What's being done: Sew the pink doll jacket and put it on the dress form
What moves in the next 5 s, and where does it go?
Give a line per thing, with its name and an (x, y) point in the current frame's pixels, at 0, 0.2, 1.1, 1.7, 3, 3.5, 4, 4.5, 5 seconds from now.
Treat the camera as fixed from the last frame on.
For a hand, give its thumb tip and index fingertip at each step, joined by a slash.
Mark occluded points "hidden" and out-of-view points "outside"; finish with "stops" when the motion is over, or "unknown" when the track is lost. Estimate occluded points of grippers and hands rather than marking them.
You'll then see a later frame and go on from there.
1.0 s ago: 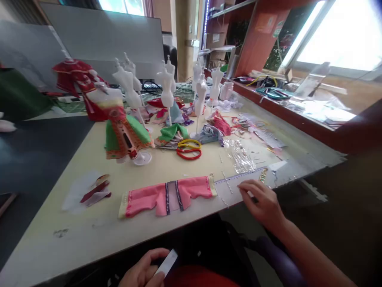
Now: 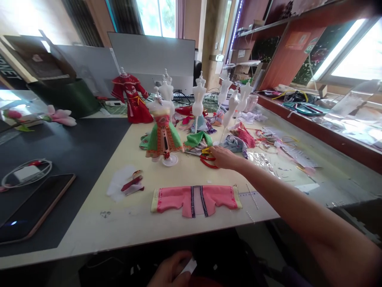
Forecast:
roll of double-sided tape: (189, 267) (189, 267) (189, 267) (187, 268) (187, 267) (188, 284) (93, 187) stops
red and yellow scissors: (205, 155) (208, 156) (244, 280) (233, 285) (230, 282) (227, 259) (224, 236) (213, 235) (212, 240)
small piece of tape: hidden hidden hidden hidden hidden hidden (190, 220) (179, 224) (179, 235)
left hand: (194, 269)/(194, 257) (191, 271)/(192, 257) (193, 269)/(195, 273) (190, 261)/(193, 268) (191, 261)/(192, 269) outside (108, 194)/(110, 192) (146, 208)/(149, 205) (178, 231)/(179, 233)
right hand: (214, 158)/(210, 156) (224, 159)/(215, 153) outside/(234, 268) outside/(222, 281) outside/(220, 277) unknown

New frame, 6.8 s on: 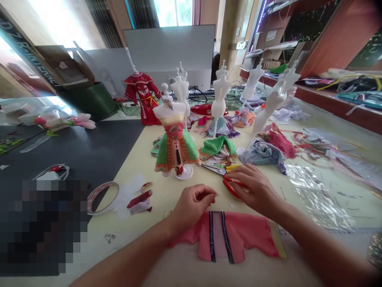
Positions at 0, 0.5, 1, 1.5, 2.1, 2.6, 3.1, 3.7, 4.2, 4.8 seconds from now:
small piece of tape: (217, 195) (218, 196) (219, 196) (220, 196) (213, 181) hidden hidden hidden hidden hidden
left hand: (216, 194)/(218, 197) (216, 196)/(219, 201) (216, 196)/(219, 201) (216, 198)/(221, 199) (211, 195)/(214, 180) (232, 285)/(235, 267) outside/(234, 278) outside/(234, 275) stops
right hand: (231, 182)/(225, 180) (224, 195)/(223, 199) (225, 193)/(225, 199) (224, 194)/(227, 200) (231, 187)/(232, 191) (247, 260)/(246, 267) (244, 257)/(247, 268) (238, 258)/(245, 274) (238, 261)/(244, 274) (235, 259)/(242, 270)

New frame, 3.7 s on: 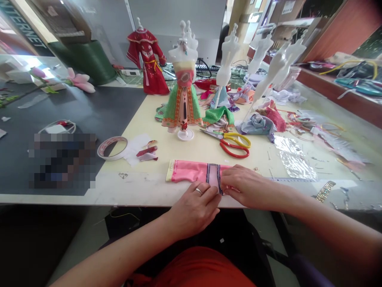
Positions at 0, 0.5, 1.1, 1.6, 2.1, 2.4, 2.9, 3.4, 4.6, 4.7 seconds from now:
right hand: (226, 187)/(230, 195) (226, 188)/(230, 195) (224, 188)/(228, 195) (224, 187)/(226, 194) (223, 187)/(226, 193) (224, 186)/(228, 191) (226, 185)/(228, 193) (225, 184)/(227, 190) (236, 202)/(225, 199) (235, 202)/(225, 199)

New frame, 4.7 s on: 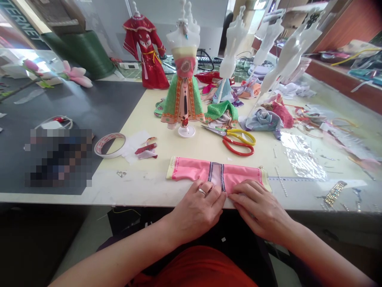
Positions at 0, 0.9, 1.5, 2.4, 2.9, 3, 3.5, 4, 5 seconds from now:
left hand: (222, 207)/(226, 194) (221, 208)/(225, 196) (221, 208)/(225, 197) (221, 209)/(225, 197) (221, 208)/(225, 197) (221, 208)/(225, 197) (221, 208)/(225, 197) (220, 208)/(225, 197) (228, 212)/(229, 205)
right hand: (239, 203)/(228, 200) (234, 206)/(226, 196) (235, 204)/(225, 196) (236, 202)/(226, 195) (236, 203)/(226, 196) (236, 203)/(226, 196) (236, 203)/(227, 197) (236, 203)/(227, 197) (237, 193)/(232, 196)

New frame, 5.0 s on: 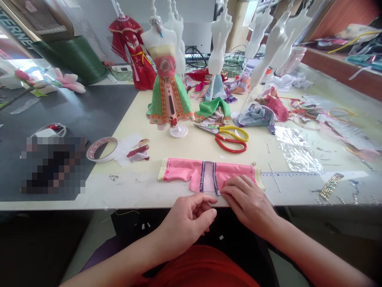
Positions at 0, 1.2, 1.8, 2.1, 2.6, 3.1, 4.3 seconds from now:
pink doll jacket: (208, 175) (205, 187) (195, 162) (195, 163) (196, 165) (198, 166) (200, 169)
left hand: (217, 211)/(219, 204) (221, 202)/(216, 215) (203, 139)/(198, 144) (200, 136)/(197, 143) (196, 137)/(194, 141) (196, 140)/(196, 144) (193, 145)/(196, 149)
right hand: (227, 192)/(222, 195) (221, 197)/(208, 181) (200, 137)/(198, 139) (200, 138)/(198, 138) (197, 142)/(198, 143) (198, 142)/(200, 145) (201, 146)/(201, 148)

